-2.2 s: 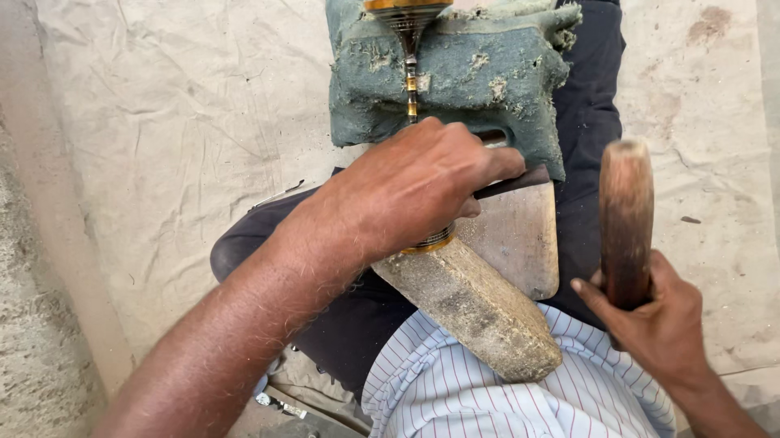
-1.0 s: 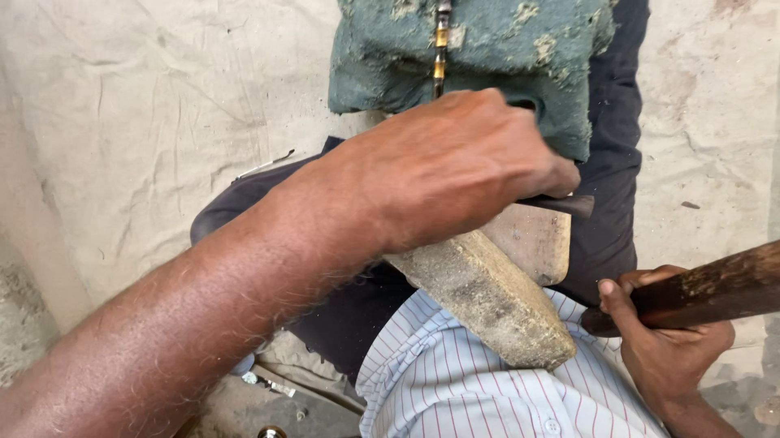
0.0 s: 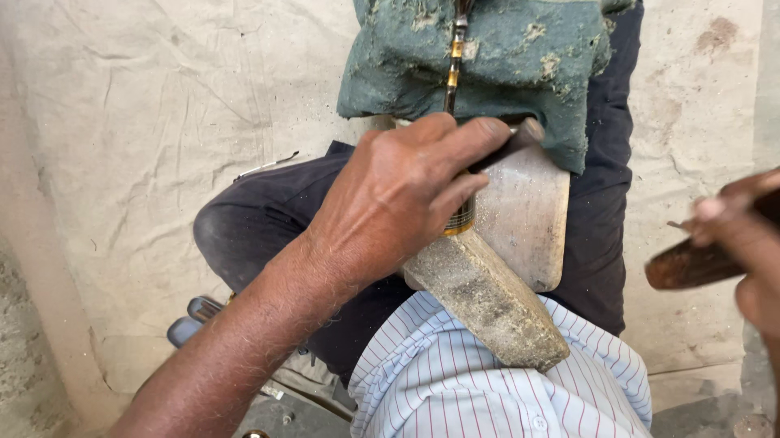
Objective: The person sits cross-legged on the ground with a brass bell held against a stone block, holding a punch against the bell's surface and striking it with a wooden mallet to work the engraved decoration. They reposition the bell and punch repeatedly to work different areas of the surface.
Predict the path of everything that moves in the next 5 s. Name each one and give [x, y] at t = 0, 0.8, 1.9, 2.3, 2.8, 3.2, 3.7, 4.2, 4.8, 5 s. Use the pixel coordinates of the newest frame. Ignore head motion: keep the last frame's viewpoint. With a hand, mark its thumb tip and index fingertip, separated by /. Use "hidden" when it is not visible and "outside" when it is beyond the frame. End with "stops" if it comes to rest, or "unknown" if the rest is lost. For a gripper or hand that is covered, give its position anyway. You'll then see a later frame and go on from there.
wooden mallet stick: [731, 249] [766, 81] [746, 12] [533, 77] outside [647, 207] [635, 240] [627, 238] [598, 305] [594, 291]
dark metal punch: [502, 146] [460, 124] [411, 140] [394, 153] [407, 130] [529, 161] [531, 178] [531, 176] [392, 162] [385, 162]
left hand: [483, 185]/[504, 133] [468, 166]/[463, 104] [441, 157]/[411, 129] [431, 158]/[403, 153] [457, 143]/[432, 111] [499, 180]/[547, 137] [494, 192]/[554, 158] [530, 160]/[561, 157] [424, 199]/[409, 133] [443, 207]/[395, 139]
right hand: [677, 203]/[696, 219] [689, 149]/[709, 141] [662, 81]/[650, 57] [690, 87]/[640, 31] [685, 153]/[710, 108] [578, 274]/[600, 250] [570, 285]/[595, 273] [578, 281]/[594, 275] [581, 271]/[588, 247] [510, 243]/[514, 195]

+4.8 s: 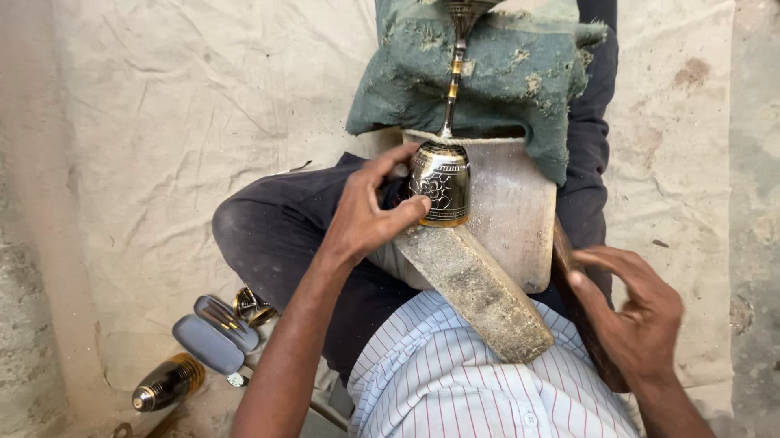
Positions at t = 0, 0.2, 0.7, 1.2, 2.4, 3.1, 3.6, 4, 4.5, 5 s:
wooden mallet stick: [585, 310] [581, 296] [568, 255] hidden [610, 269] [624, 215] [647, 268] [645, 263] [638, 282] [691, 207]
dark metal punch: [397, 170] [391, 170] [359, 198] [376, 198] [447, 109] [498, 138] [517, 142] [531, 177] [535, 205] [511, 147]
left hand: [425, 204]/[414, 146] [442, 213]/[401, 151] [380, 192]/[375, 168] [403, 185]/[397, 175] [458, 144]/[464, 99] [482, 174]/[504, 118] [487, 173]/[530, 114] [497, 170]/[539, 155] [503, 172]/[533, 183] [486, 179]/[512, 128]
right hand: [570, 279]/[576, 257] [504, 247]/[507, 204] [432, 222]/[468, 140] [432, 203]/[445, 130] [612, 295]/[600, 248] [569, 299]/[590, 270] [577, 276]/[604, 257] [568, 289]/[590, 278] [563, 288]/[593, 288] [617, 246]/[651, 226]

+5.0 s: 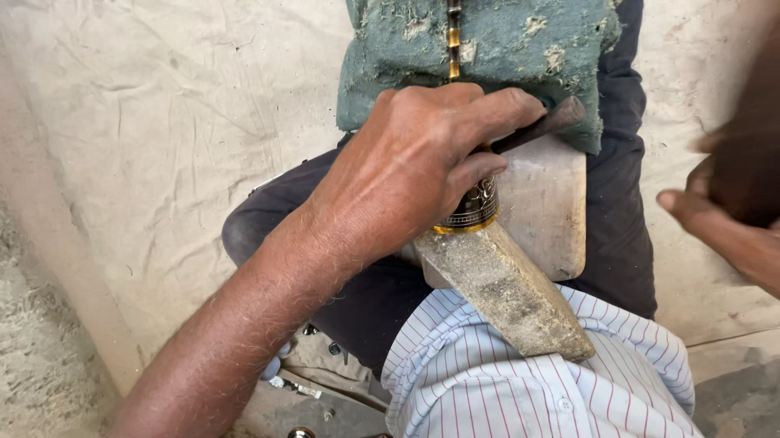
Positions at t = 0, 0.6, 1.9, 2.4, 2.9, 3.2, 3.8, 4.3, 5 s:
wooden mallet stick: [750, 152] outside [767, 114] [742, 230] [664, 190] outside outside outside outside
dark metal punch: [530, 130] [458, 105] [519, 105] [561, 160] [540, 170] [532, 146] [439, 128] [420, 135] [492, 118]
left hand: [504, 170]/[530, 109] [475, 148]/[453, 93] [505, 150]/[521, 83] [510, 168]/[558, 140] [503, 185]/[554, 145] [499, 174]/[528, 123] [468, 159]/[438, 116] [454, 157]/[422, 133] [495, 159]/[487, 101]
right hand: [658, 204]/[697, 175] [669, 73]/[725, 71] [658, 165]/[687, 138] [642, 233]/[671, 213] [656, 235]/[683, 223] [673, 194]/[703, 196] [679, 76]/[712, 8] [652, 70]/[685, 16] [680, 146]/[704, 104]

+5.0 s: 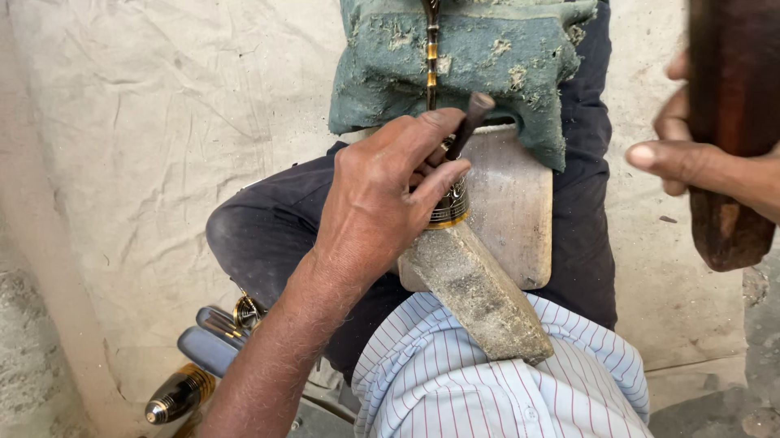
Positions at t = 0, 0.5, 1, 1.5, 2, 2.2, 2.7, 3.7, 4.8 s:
wooden mallet stick: [735, 97] [703, 179] [623, 262] [685, 268] [707, 157] [651, 134] [544, 90] [702, 88] [680, 291]
dark metal punch: [466, 129] [515, 163] [525, 214] [484, 155] [487, 159] [465, 146] [407, 162] [445, 143] [526, 219]
left hand: [468, 167]/[462, 113] [477, 192]/[510, 148] [482, 190]/[520, 191] [477, 191]/[498, 135] [466, 188]/[474, 137] [461, 181]/[454, 133] [431, 179]/[398, 147] [458, 171]/[438, 133] [491, 198]/[516, 196]
right hand: [637, 173]/[658, 137] [609, 267]/[629, 249] [590, 285]/[617, 277] [626, 264]/[653, 253] [643, 236]/[666, 202] [655, 187]/[672, 152] [650, 157]/[667, 126] [650, 158]/[672, 139] [588, 284]/[610, 279]

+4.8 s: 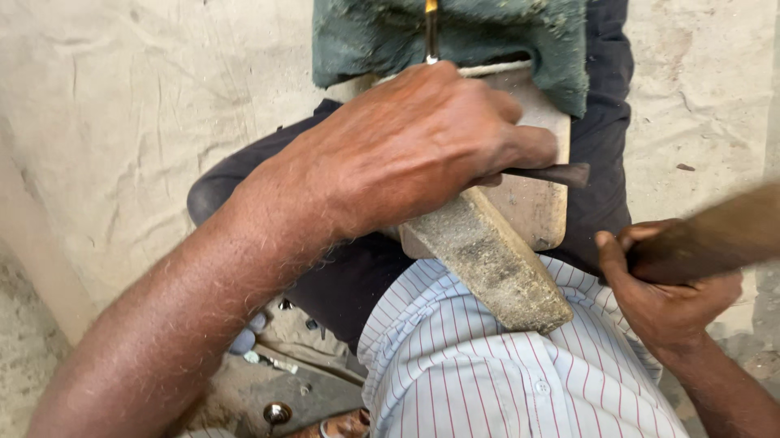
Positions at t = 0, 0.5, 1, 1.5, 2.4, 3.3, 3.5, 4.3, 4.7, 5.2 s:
wooden mallet stick: [701, 243] [707, 256] [759, 149] [609, 55] [643, 142] [708, 128] [703, 107] [605, 74] [725, 62] [618, 49]
dark metal punch: [542, 174] [537, 125] [458, 94] [440, 104] [511, 124] [466, 51] [482, 50] [497, 62] [486, 53] [469, 64]
left hand: [502, 152]/[530, 148] [494, 152]/[529, 114] [465, 139]/[448, 78] [455, 136]/[437, 84] [478, 156]/[500, 108] [465, 107]/[473, 28] [469, 106]/[490, 22] [474, 113]/[498, 37] [473, 106]/[485, 29] [467, 111]/[467, 42]
right hand: [600, 240]/[624, 234] [607, 226]/[630, 230] [674, 170]/[704, 158] [665, 122]/[691, 89] [625, 220]/[659, 203] [622, 210]/[644, 174] [616, 189]/[632, 179] [659, 148]/[671, 103] [678, 120]/[681, 84] [681, 103]/[670, 75]

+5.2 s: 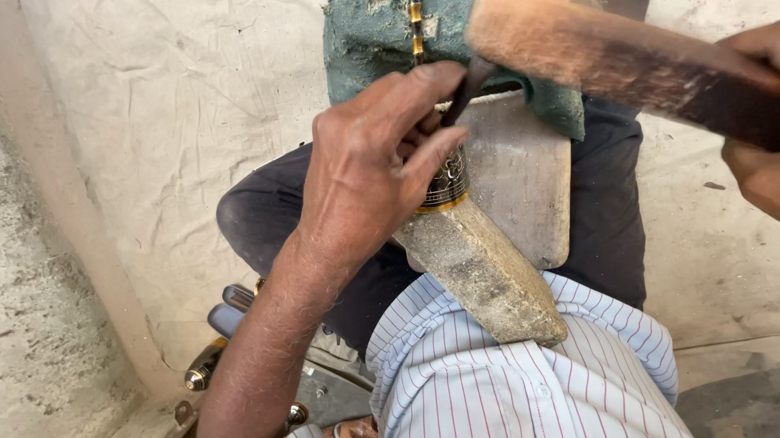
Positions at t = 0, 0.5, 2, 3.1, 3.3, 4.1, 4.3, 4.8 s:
wooden mallet stick: [634, 67] [609, 34] [519, 103] [493, 106] [499, 97] [669, 133] [691, 150] [619, 166]
dark metal punch: [464, 94] [439, 100] hidden [378, 158] [356, 156] [475, 78] [501, 87] [529, 104]
left hand: [465, 135]/[460, 75] [454, 138]/[434, 81] [433, 160]/[402, 141] [375, 164]/[368, 139] [370, 163]/[358, 143] [472, 127]/[472, 57] [488, 127]/[506, 60] [498, 112]/[527, 80]
right hand: [701, 122]/[690, 93] [702, 99]/[685, 60] [631, 71]/[605, 15] [502, 222]/[493, 145] [519, 208]/[506, 147] [601, 229]/[639, 171] [600, 244]/[626, 200] [588, 241]/[612, 218]

